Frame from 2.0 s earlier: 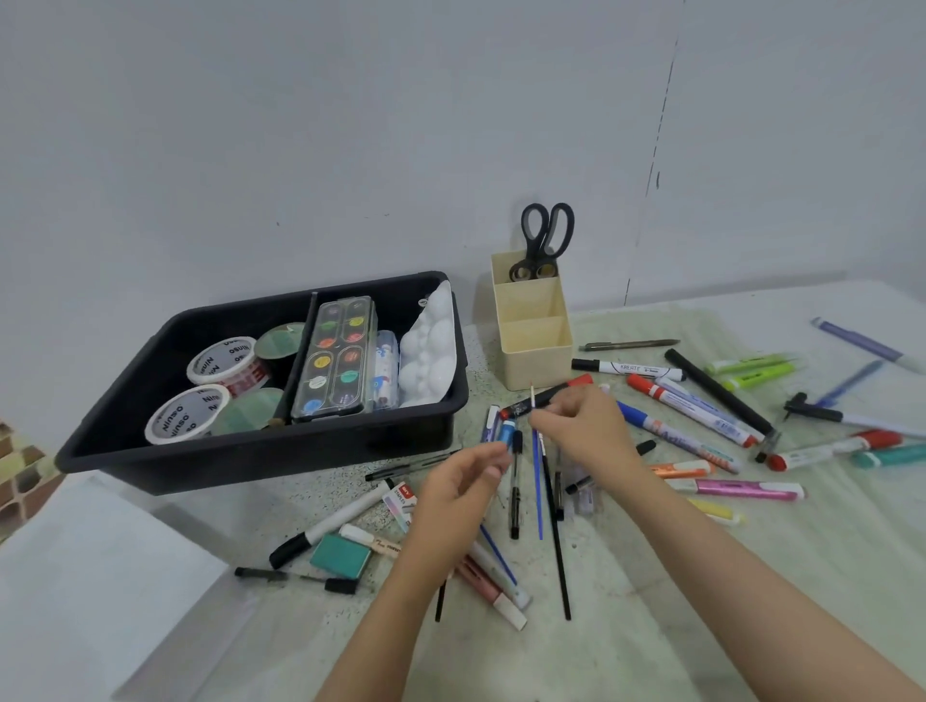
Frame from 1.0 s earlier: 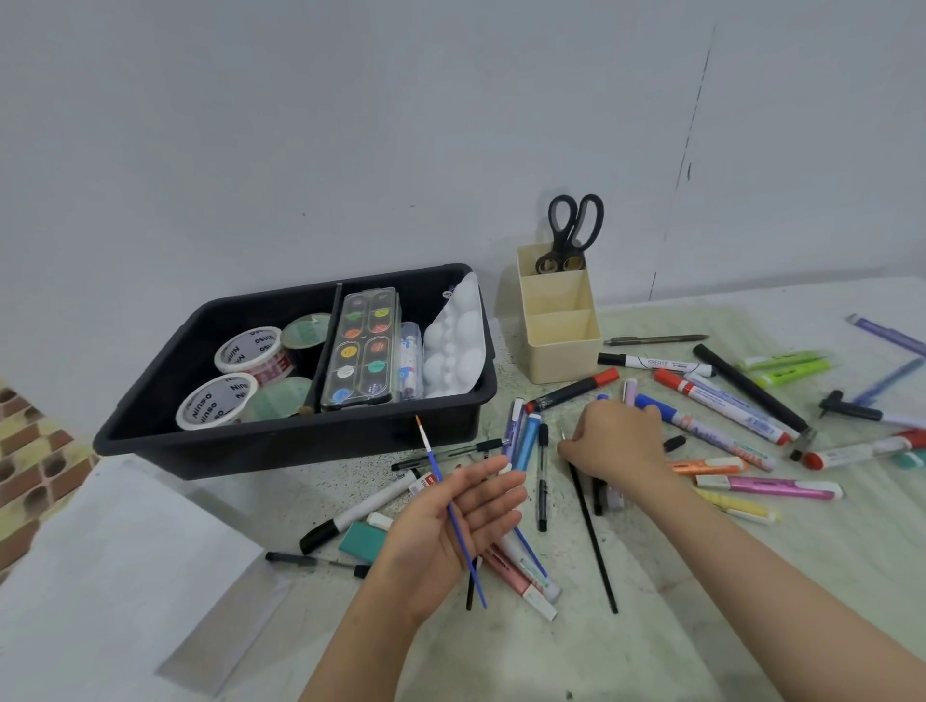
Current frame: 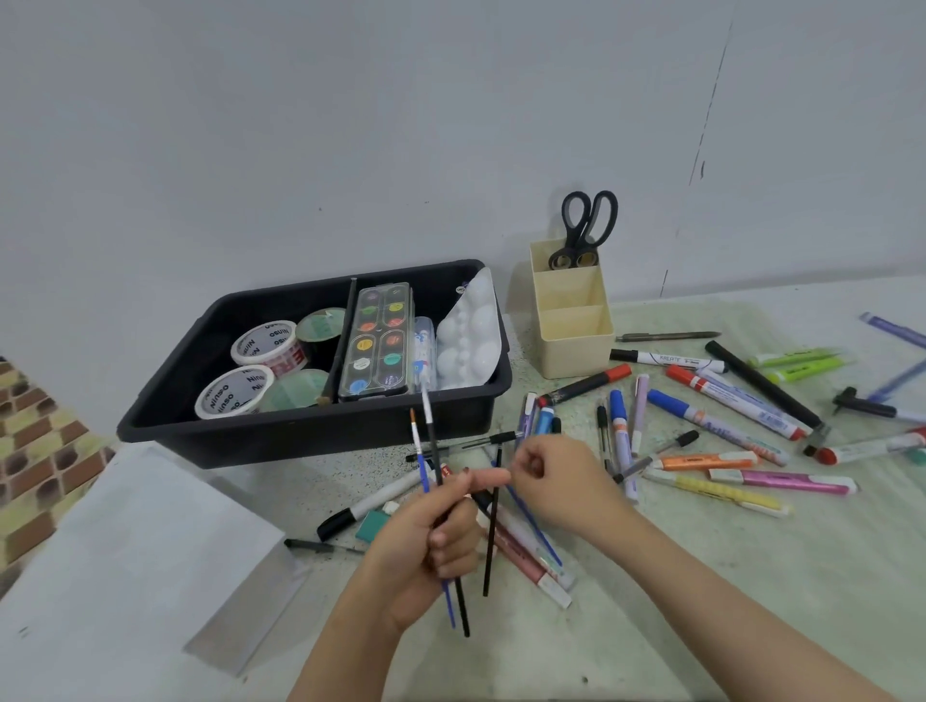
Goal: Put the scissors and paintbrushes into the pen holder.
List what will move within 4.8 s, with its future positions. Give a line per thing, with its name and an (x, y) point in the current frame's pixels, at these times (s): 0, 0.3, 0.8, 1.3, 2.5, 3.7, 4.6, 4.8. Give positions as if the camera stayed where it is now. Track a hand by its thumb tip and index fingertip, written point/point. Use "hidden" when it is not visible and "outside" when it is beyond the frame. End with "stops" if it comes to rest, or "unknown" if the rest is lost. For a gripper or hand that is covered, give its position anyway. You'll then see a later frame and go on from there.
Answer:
blue paintbrush: (433, 524) (410, 538) (427, 545) (433, 548) (481, 522) (627, 518) (617, 530) (612, 530)
long black paintbrush: (444, 521) (418, 528) (436, 531) (447, 531) (500, 506) (655, 487) (681, 537) (673, 535)
black paintbrush: (492, 528) (498, 526) (490, 577) (465, 577) (535, 526) (727, 503) (844, 578) (818, 555)
blue paintbrush: (534, 524) (534, 524) hidden hidden (576, 480) (645, 470) (696, 545) (683, 532)
left hand: (471, 478)/(510, 479) (435, 483)/(478, 475) (444, 490)/(493, 494) (467, 506)/(486, 486) (504, 470)/(535, 461) (627, 446)/(657, 431) (692, 511)/(743, 516) (692, 519)/(739, 529)
right hand: (504, 460)/(512, 479) (490, 482)/(516, 500) (483, 517)/(500, 529) (512, 492)/(521, 496) (606, 492)/(618, 511) (758, 468)/(720, 426) (658, 436)/(647, 410) (661, 412)/(646, 356)

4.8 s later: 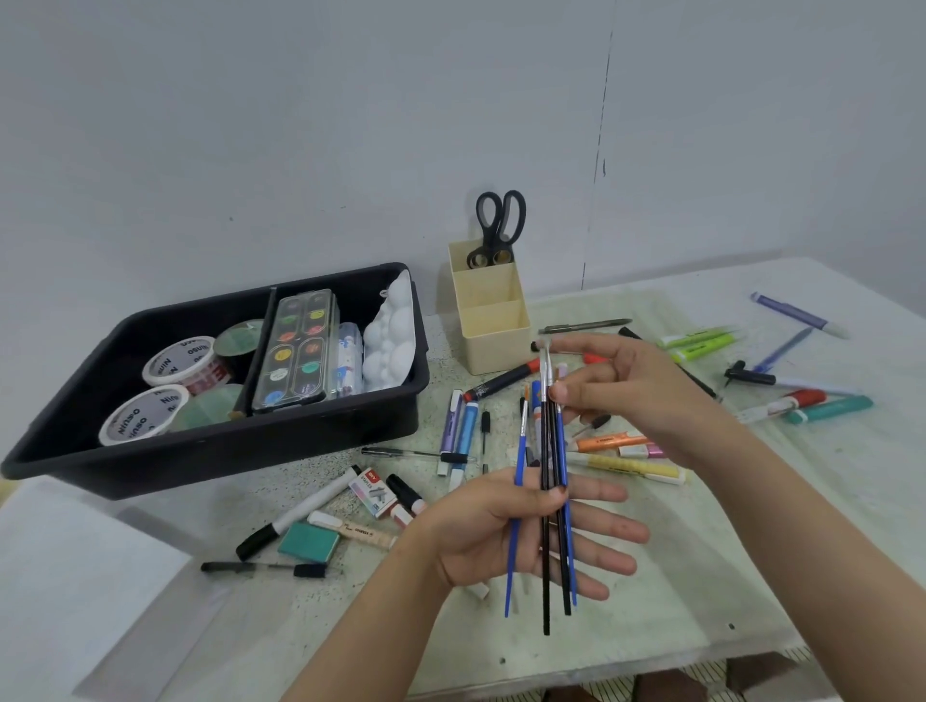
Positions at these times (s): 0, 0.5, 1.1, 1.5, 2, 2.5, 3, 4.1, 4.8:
blue paintbrush: (515, 514) (502, 507) (489, 485) (488, 477) (481, 471) (498, 440) (515, 279) hidden hidden
long black paintbrush: (546, 510) (532, 502) (512, 498) (500, 499) (499, 490) (512, 461) (522, 278) (459, 242) (458, 248)
black paintbrush: (560, 507) (545, 516) (523, 501) (507, 493) (505, 487) (517, 458) (528, 278) hidden hidden
blue paintbrush: (567, 507) (555, 506) (536, 487) (513, 472) (512, 473) (521, 439) (535, 273) hidden hidden
black marker with red cap: (502, 381) (502, 381) (502, 381) (502, 381) (502, 381) (502, 381) (502, 381) (502, 381) (525, 365)
left hand: (582, 494)/(628, 499) (565, 479)/(621, 488) (546, 461)/(606, 462) (525, 471)/(588, 455) (530, 450)/(593, 449) (539, 433)/(594, 426) (484, 340)/(497, 323) (479, 374)/(473, 319) (511, 368)/(523, 366)
right hand: (550, 396)/(537, 345) (529, 398)/(516, 355) (508, 380)/(504, 356) (502, 384)/(496, 354) (488, 390)/(480, 406) (498, 373)/(496, 380) (527, 217)/(528, 220) (455, 244)/(461, 249) (562, 338)/(549, 339)

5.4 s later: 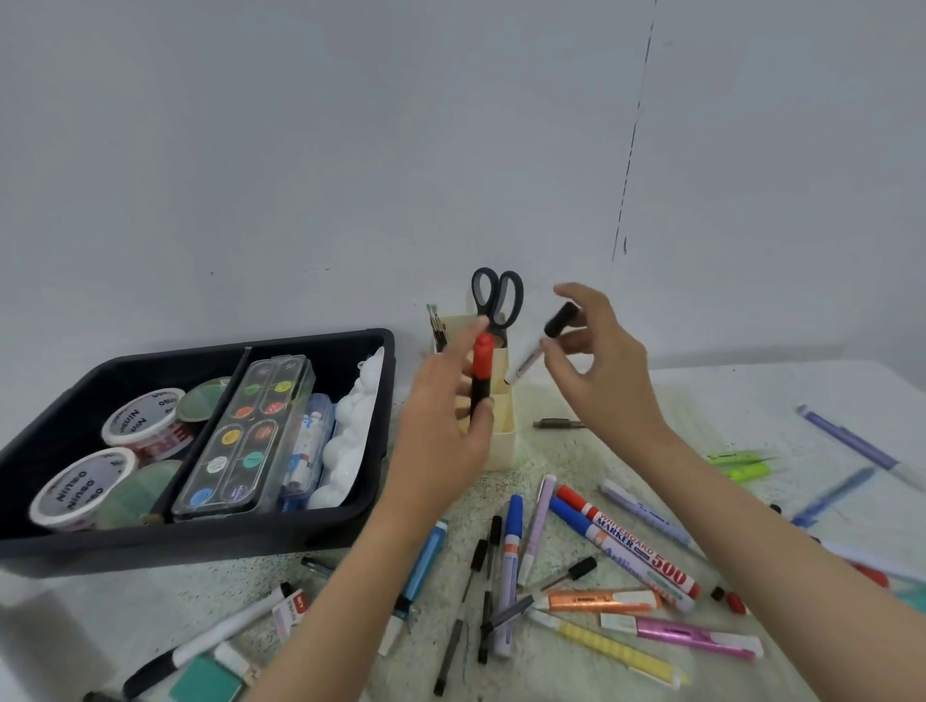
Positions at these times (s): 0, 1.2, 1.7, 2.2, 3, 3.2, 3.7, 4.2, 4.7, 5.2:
slim white marker with black cap: (543, 344) (509, 377) stops
red-capped whiteboard marker: (627, 541) (627, 541) (596, 509) (661, 509) (483, 345) (480, 370) (481, 376) stops
blue-capped marker: (621, 554) (621, 554) (621, 554) (628, 551) (425, 360) (431, 367) (456, 356) (464, 374) (464, 380) (464, 382)
all-black marker: (673, 503) (673, 503) (673, 503) (673, 503) (673, 503) (673, 503) (673, 503) (673, 503) (673, 503) (657, 477)
left hand: (487, 397)/(483, 316) (483, 400)/(491, 351) (555, 505)/(569, 483) (565, 513)/(576, 505) (400, 339)/(404, 312) (415, 346)/(422, 320) (445, 333)/(454, 313) (461, 376)/(472, 360) (468, 386)/(471, 352) (508, 466)/(518, 460)
right hand: (543, 339)/(552, 290) (550, 423)/(541, 418) (593, 492)/(594, 496) (618, 476)/(628, 448) (482, 327)/(476, 306) (479, 355)/(463, 340) (485, 374)/(484, 368) (488, 374)/(473, 352) (498, 407)/(512, 349) (604, 428)/(599, 404)

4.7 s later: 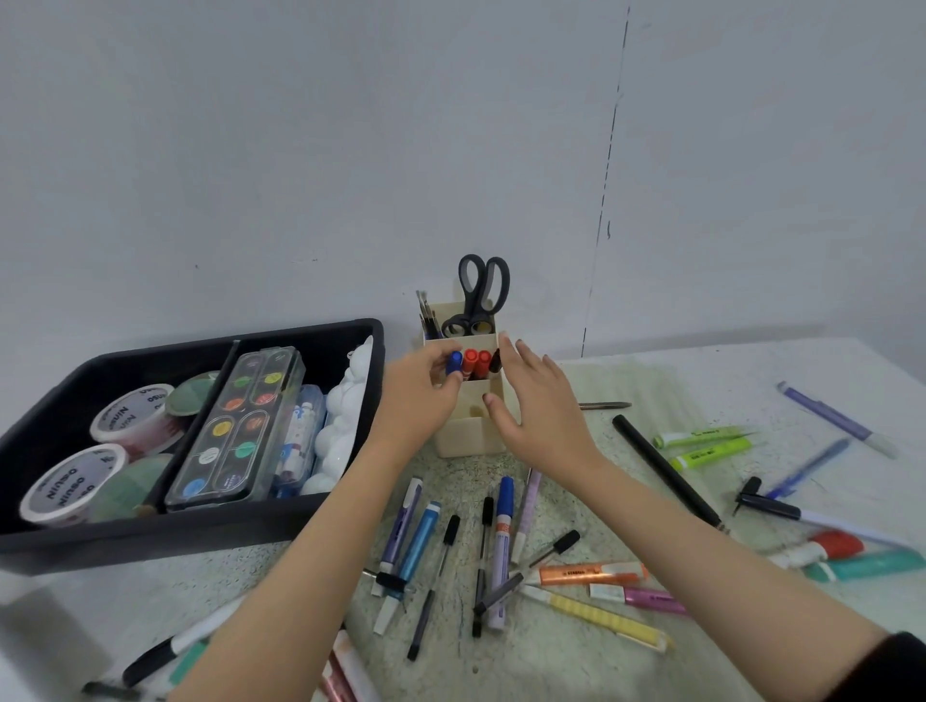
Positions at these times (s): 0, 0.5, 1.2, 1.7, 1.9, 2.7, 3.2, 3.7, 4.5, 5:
blue-capped marker: (501, 553) (501, 553) (485, 532) (422, 284) (435, 283) (480, 330) stops
all-black marker: (666, 470) (646, 448) (616, 414) (512, 281) (500, 311) (497, 346) stops
white marker with wide red cap: (810, 551) (810, 551) (810, 551) (810, 551) (810, 551) (810, 551) (810, 551) (810, 551) (674, 472) (597, 428)
white marker with black clip cap: (820, 520) (820, 520) (820, 520) (820, 520) (820, 520) (820, 520) (820, 520) (820, 520) (844, 481) (721, 420)
left hand: (457, 372)/(459, 338) (497, 447)/(507, 441) (499, 471)/(500, 463) (402, 263)/(390, 225) (426, 272)/(419, 239) (479, 327)/(489, 324) (489, 344)/(489, 313) (606, 490)/(620, 481) (776, 548)/(761, 528) (578, 464)/(589, 449)
right hand: (486, 391)/(500, 334) (590, 408)/(585, 385) (601, 393)/(595, 341) (527, 257)/(530, 222) (502, 296)/(498, 264) (510, 352)/(492, 315) (519, 378)/(508, 334) (719, 494)/(686, 478) (804, 463)/(798, 443) (723, 402)/(734, 367)

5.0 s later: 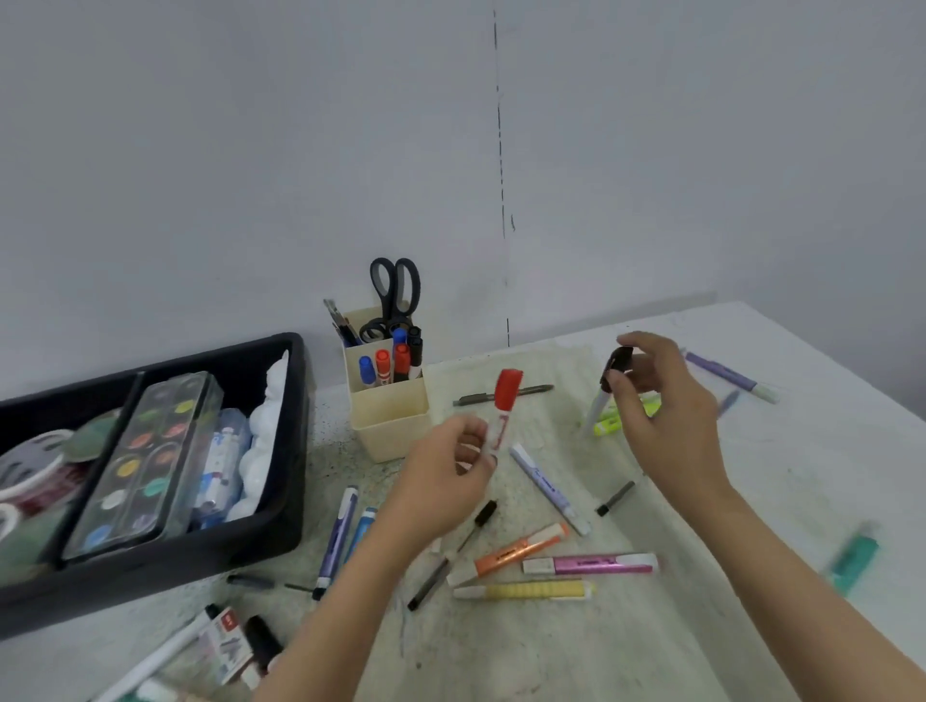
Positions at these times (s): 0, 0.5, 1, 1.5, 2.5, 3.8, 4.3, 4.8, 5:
white marker with wide red cap: (501, 412) (289, 383) (274, 370) (310, 358) (369, 355) (375, 362) stops
white marker with black clip cap: (605, 389) (371, 349) (356, 365) hidden hidden (343, 373) stops
thick white marker with black cap: (152, 660) (152, 660) (152, 660) (152, 660) (152, 660) (152, 657) (135, 622) (210, 555) (226, 482)
pale pink marker with black cap: (265, 646) (265, 646) (265, 646) (265, 646) (265, 646) (288, 697) (273, 611) (336, 417) (347, 312)
left hand: (495, 449)/(501, 434) (310, 401)/(239, 317) (284, 361)/(228, 304) (323, 372)/(251, 312) (338, 379)/(355, 343) (149, 653)/(154, 628) (152, 622)/(139, 604) (210, 558)/(210, 517) (227, 466)/(205, 411)
right hand: (614, 373)/(617, 340) (387, 333)/(380, 304) (361, 355)/(352, 345) (312, 349)/(300, 311) (369, 349)/(361, 336) (265, 662)/(261, 630) (284, 610)/(244, 564) (347, 391)/(343, 335) (360, 298)/(373, 253)

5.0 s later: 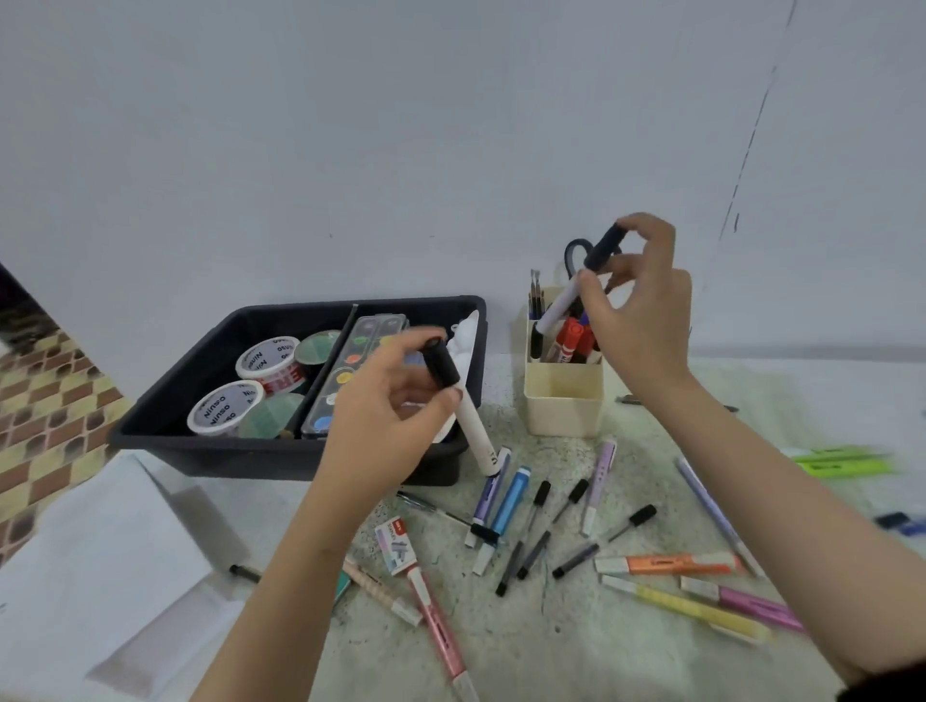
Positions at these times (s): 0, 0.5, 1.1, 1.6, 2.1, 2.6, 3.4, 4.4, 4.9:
thick white marker with black cap: (462, 405) (485, 294) (545, 320) (545, 322) (539, 333) (533, 344) stops
pale pink marker with black cap: (577, 282) (551, 334) stops
black ballpoint pen: (603, 541) (603, 541) (603, 541) (603, 541) (603, 541) (603, 541) (588, 554) (396, 559) (409, 588)
black ballpoint pen: (553, 530) (553, 530) (553, 530) (553, 530) (553, 530) (553, 530) (553, 530) (539, 535) (425, 572)
left hand: (457, 393)/(453, 342) (478, 283)/(474, 239) (542, 314)/(554, 283) (548, 313)/(556, 308) (555, 362)/(534, 301) (528, 406)/(532, 358) (479, 511)/(514, 493) (415, 534)/(430, 515) (425, 552)/(463, 556)
right hand: (587, 271)/(616, 230) (561, 325)/(556, 314) (585, 327)/(566, 311) (591, 342)/(580, 307) (576, 361)/(587, 307) (592, 381)/(606, 338) (575, 569)/(555, 548) (531, 552)/(510, 544) (461, 495)/(453, 499)

